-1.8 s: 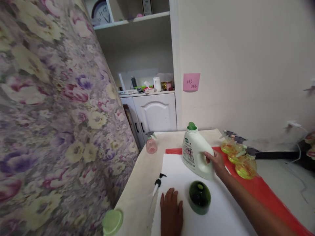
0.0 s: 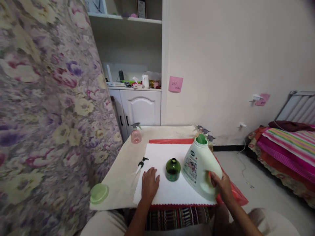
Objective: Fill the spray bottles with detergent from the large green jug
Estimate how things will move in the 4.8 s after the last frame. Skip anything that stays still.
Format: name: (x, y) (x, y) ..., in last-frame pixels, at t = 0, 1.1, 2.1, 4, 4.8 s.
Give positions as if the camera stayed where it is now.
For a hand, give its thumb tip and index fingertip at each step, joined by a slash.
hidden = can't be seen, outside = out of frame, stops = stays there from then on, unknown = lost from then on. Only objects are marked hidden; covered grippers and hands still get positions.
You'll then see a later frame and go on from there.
large pale green detergent jug: (202, 169) (203, 170) (201, 166) (197, 162) (196, 161)
left hand: (156, 175)/(157, 170) (157, 176)/(158, 171) (176, 162)/(177, 158) (167, 164)/(169, 159) (168, 163)/(169, 159)
right hand: (210, 172)/(215, 182) (209, 173)/(215, 180) (217, 170)/(213, 183) (195, 167)/(200, 166) (194, 166)/(200, 165)

